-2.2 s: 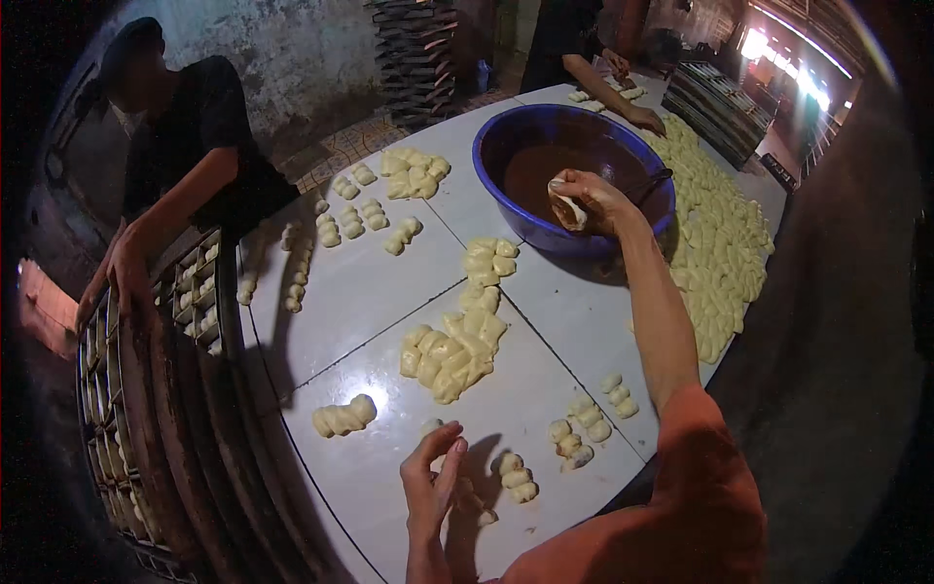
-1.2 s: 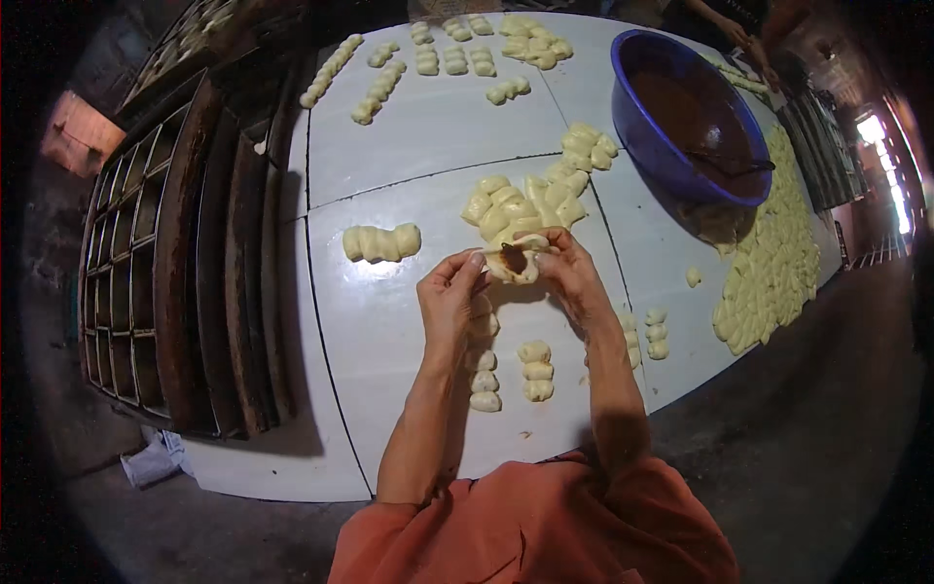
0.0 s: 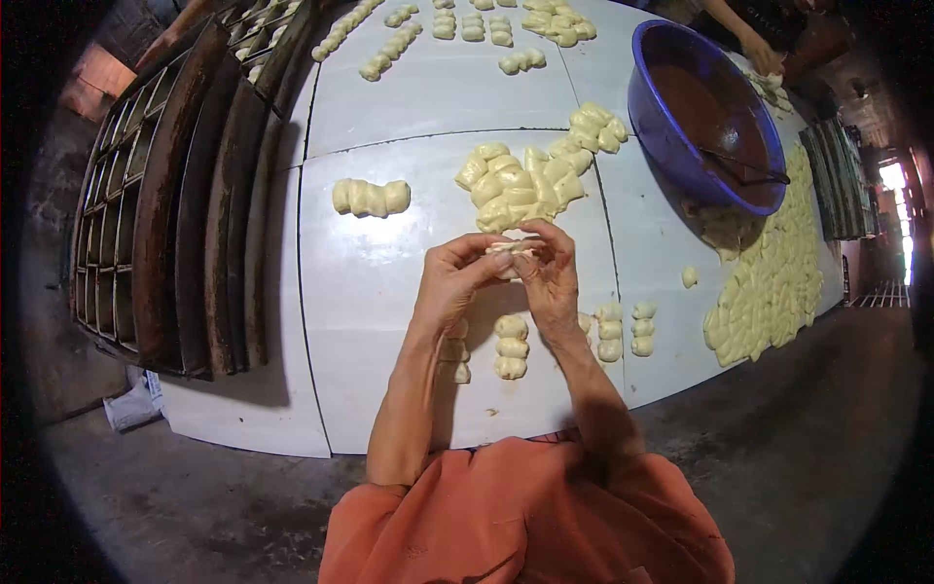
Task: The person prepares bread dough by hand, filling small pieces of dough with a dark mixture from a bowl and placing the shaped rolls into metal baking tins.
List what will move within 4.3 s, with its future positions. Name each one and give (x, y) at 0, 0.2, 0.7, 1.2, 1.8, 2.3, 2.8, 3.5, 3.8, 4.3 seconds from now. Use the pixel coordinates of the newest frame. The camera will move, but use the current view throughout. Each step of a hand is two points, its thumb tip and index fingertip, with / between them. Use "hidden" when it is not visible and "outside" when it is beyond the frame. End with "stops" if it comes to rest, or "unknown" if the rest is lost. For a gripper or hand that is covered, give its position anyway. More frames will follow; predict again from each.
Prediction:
chocolate-filled dough piece: (511, 260) (513, 269) (509, 293) (498, 293) (505, 287) (511, 281) stops
small dough piece: (397, 196) (397, 196) (397, 196) (397, 196) (397, 196) (493, 186) (575, 258) (724, 156) (704, 167) (646, 210)
left hand: (506, 251)/(507, 237) (513, 257)/(517, 244) (498, 266)/(506, 271) (465, 293)/(456, 239) (380, 208)/(371, 186) (373, 198)/(370, 179) (565, 274)/(549, 241) (667, 261)/(660, 228) (640, 261)/(631, 243) (614, 208)/(620, 206)
right hand: (515, 254)/(517, 236) (519, 250)/(530, 247) (514, 296)/(517, 275) (509, 291)/(506, 274) (416, 205)/(423, 177) (486, 193)/(488, 169) (579, 256)/(587, 242) (723, 135)/(717, 136) (693, 155)/(690, 159) (659, 186)/(650, 181)

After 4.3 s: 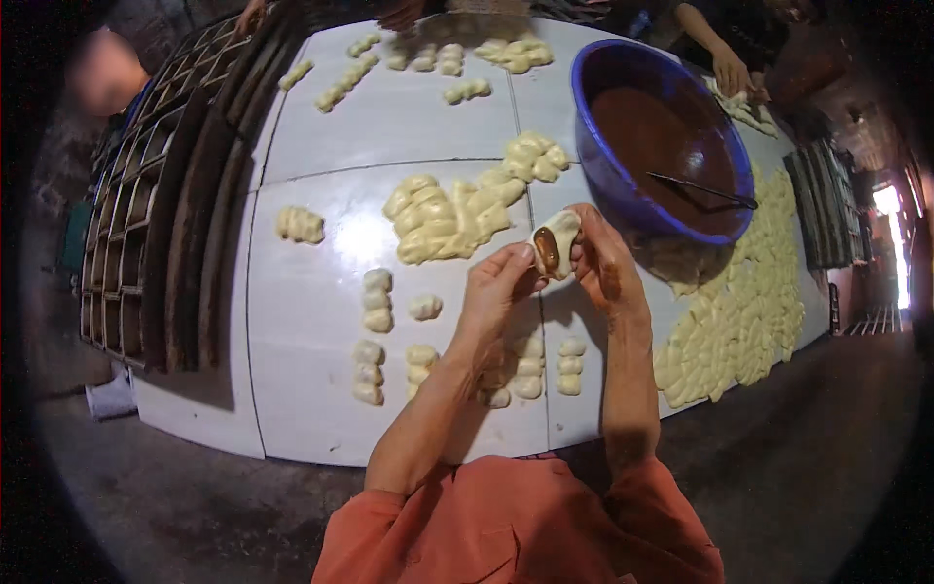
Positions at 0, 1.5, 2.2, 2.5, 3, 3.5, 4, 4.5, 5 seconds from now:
small dough piece: (555, 244) (433, 291) (428, 301) stops
small dough piece: (314, 228) (314, 228) (314, 228) (314, 228) (311, 224) (415, 230) (512, 284) (607, 231) (635, 190)
left hand: (525, 242)/(539, 240) (428, 279)/(440, 269) (432, 316)/(410, 301) (428, 328)/(405, 305) (297, 225)/(295, 210) (308, 239)/(293, 212) (494, 290)/(476, 253) (592, 290)/(543, 215) (538, 283)/(532, 261)
right hand: (575, 218)/(569, 212) (433, 269)/(447, 265) (437, 289)/(435, 286) (443, 292)/(437, 286) (313, 225)/(327, 201) (418, 227)/(428, 197) (510, 283)/(519, 267) (626, 217)/(623, 208) (630, 189)/(630, 188)

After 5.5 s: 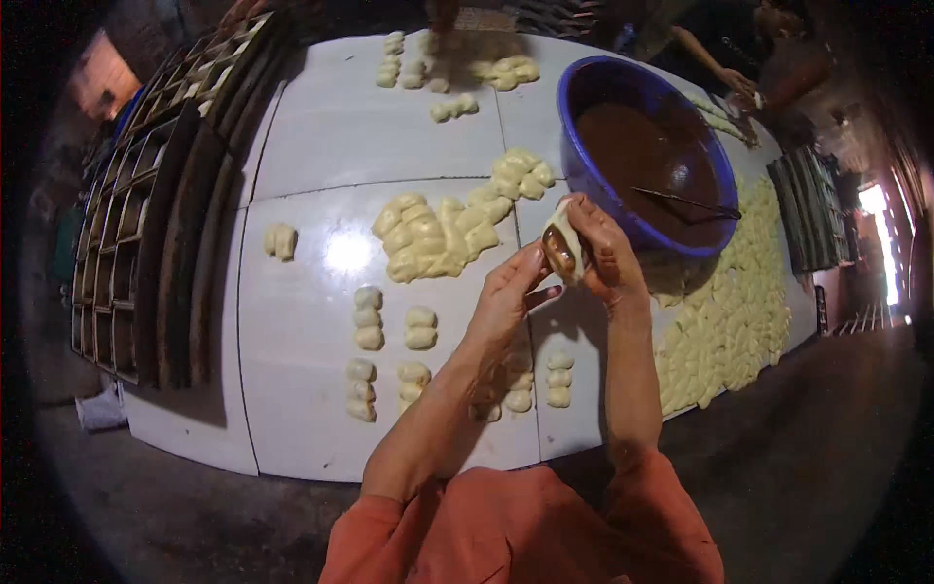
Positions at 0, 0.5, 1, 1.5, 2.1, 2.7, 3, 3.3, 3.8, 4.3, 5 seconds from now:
chocolate-filled dough piece: (420, 337) (420, 337) (420, 337) (420, 337) (420, 337) (441, 326) (380, 333) (156, 371) (144, 335) (131, 364) (131, 364)
small dough piece: (420, 317) (420, 317) (420, 317) (420, 317) (420, 317) (435, 313) (375, 320) (150, 360) (142, 328) (131, 349) (131, 349)
small dough piece: (563, 244) (437, 276) (427, 294) (420, 306) (433, 305) (433, 300) (372, 305) (144, 348) (139, 323) (134, 335) (134, 335)
row of three pale dough rolls: (360, 390) (360, 390) (360, 390) (360, 390) (360, 390) (360, 390) (360, 390) (360, 390) (360, 390) (360, 390) (225, 406)
left hand: (535, 246)/(548, 238) (433, 278)/(433, 266) (416, 280)/(424, 272) (420, 294)/(433, 286) (425, 336)/(394, 296) (440, 323)/(420, 297) (385, 335)/(362, 309) (162, 362)/(143, 335) (148, 341)/(127, 309) (166, 394)/(132, 361) (375, 394)/(382, 365)
right hand: (575, 201)/(566, 199) (441, 293)/(443, 263) (429, 311)/(424, 285) (424, 281)/(439, 281) (442, 293)/(441, 288) (431, 296)/(431, 296) (379, 298)/(379, 296) (144, 334)/(154, 324) (182, 274)/(194, 242) (408, 427)/(409, 360) (415, 406)/(411, 379)

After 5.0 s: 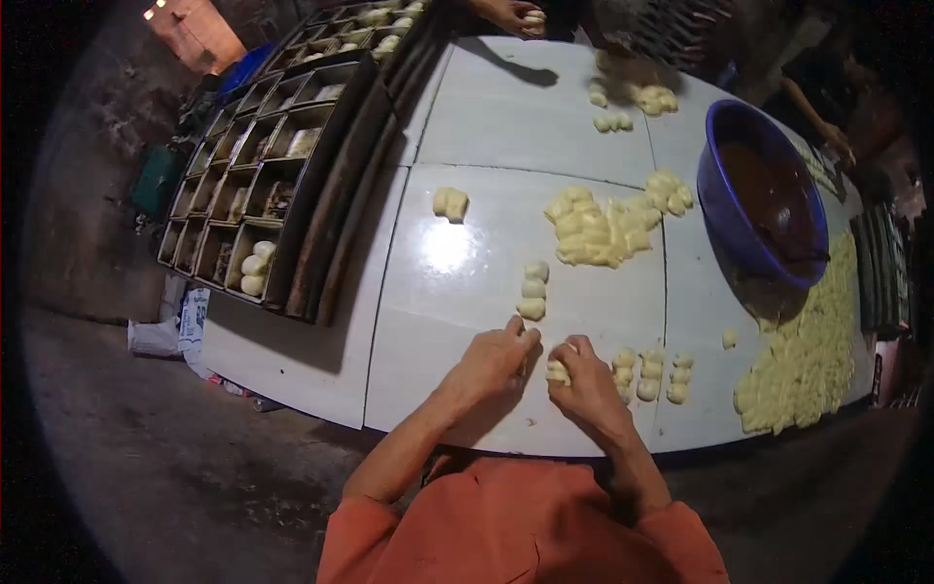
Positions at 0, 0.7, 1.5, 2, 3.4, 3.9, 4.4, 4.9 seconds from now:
row of three pale dough rolls: (372, 342) (227, 319) (212, 250) (196, 251) stops
row of three yellow dough rolls: (559, 372) (299, 292) (253, 270) (235, 261) stops
row of three pale dough rolls: (534, 291) (534, 291) (534, 291) (534, 291) (291, 314) (268, 199) (263, 199) (255, 199)
row of three stained dough rolls: (622, 375) (622, 375) (622, 375) (622, 375) (394, 248) (332, 214) (292, 192) (298, 191)
left hand: (515, 364)/(529, 336) (231, 336)/(229, 269) (207, 269)/(217, 218) (189, 286)/(185, 254) (294, 331)/(310, 265) (256, 210)/(269, 166) (255, 215)/(271, 169) (248, 210)/(253, 180)
right hand: (557, 378)/(558, 353) (298, 323)/(295, 281) (240, 249)/(248, 246) (444, 269)/(454, 252) (377, 247)/(390, 237) (287, 187)/(297, 173) (290, 193)/(285, 183) (378, 180)/(376, 164)

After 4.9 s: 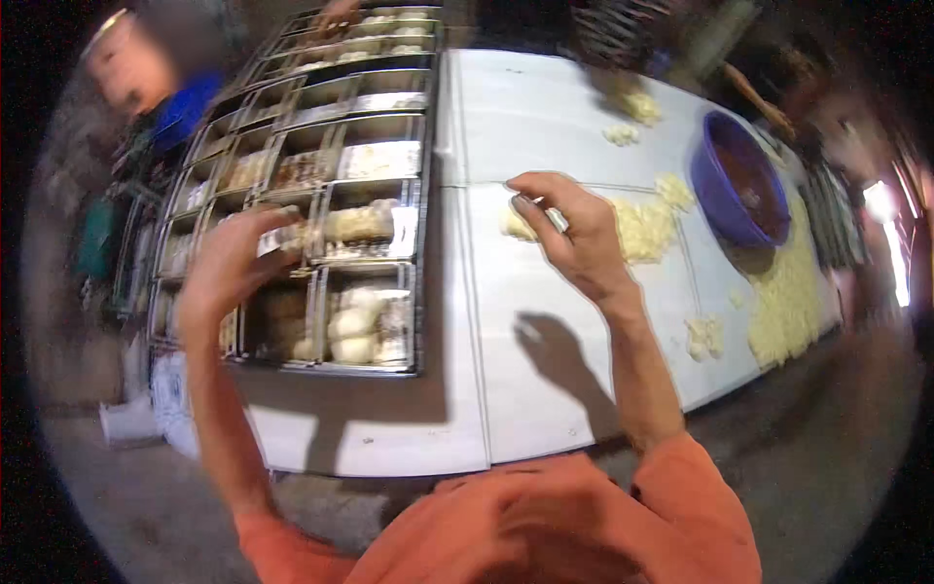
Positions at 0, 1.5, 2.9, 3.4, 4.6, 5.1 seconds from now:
row of three dough rolls: (698, 337) hidden (666, 360) (155, 333) (167, 322) (178, 303)
row of three dough rolls: (715, 336) (731, 391) (713, 327) (288, 258) (228, 232) (228, 232)
left hand: (284, 253)/(284, 211) (702, 354)/(703, 332) (664, 384)/(671, 350) (163, 336)/(161, 291) (166, 329)/(162, 304) (445, 490)/(454, 447)
right hand: (524, 204)/(519, 186) (740, 382)/(731, 371) (712, 332)/(716, 309) (259, 242)/(276, 227) (243, 151)/(255, 135) (545, 231)/(559, 220)

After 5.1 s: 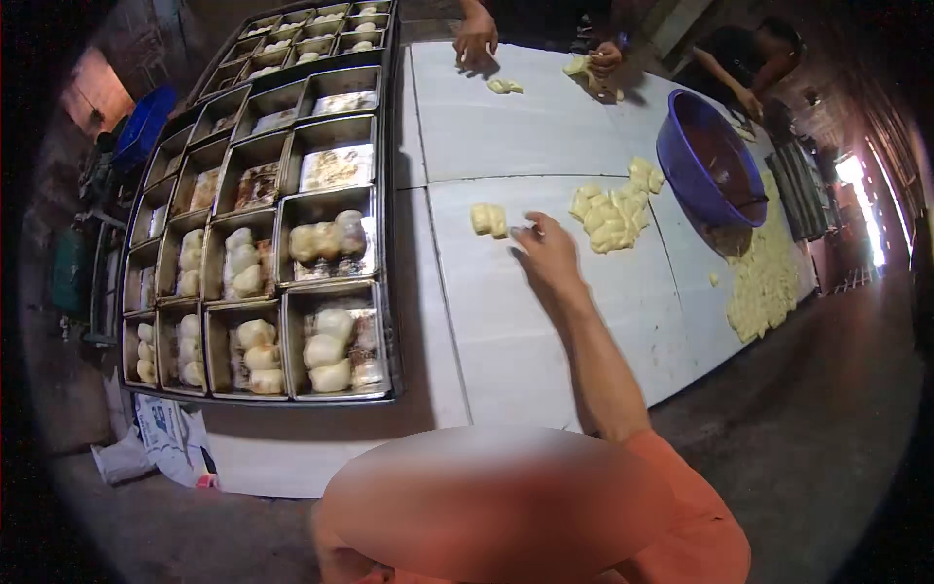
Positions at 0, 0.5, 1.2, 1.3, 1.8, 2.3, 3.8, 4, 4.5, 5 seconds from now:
small dough piece: (496, 220) (542, 269) (656, 314) (661, 310) (718, 286) (722, 192) (645, 275) (641, 289) (652, 293) (627, 321)
small dough piece: (480, 219) (512, 278) (564, 307) stops
left hand: (444, 511)/(446, 466) (530, 269)/(504, 251) (655, 312)/(648, 307) (657, 305)/(650, 303) (736, 293)/(717, 257) (690, 286)/(677, 272) (644, 269)/(631, 264) (639, 267)/(629, 266) (648, 286)/(648, 279) (609, 313)/(598, 307)
right hand: (512, 229)/(525, 216) (541, 276)/(541, 266) (659, 312)/(655, 281) (664, 304)/(658, 285) (724, 277)/(715, 269) (728, 177)/(721, 177) (649, 274)/(643, 271) (651, 290)/(640, 280) (654, 283)/(656, 273) (630, 320)/(622, 312)

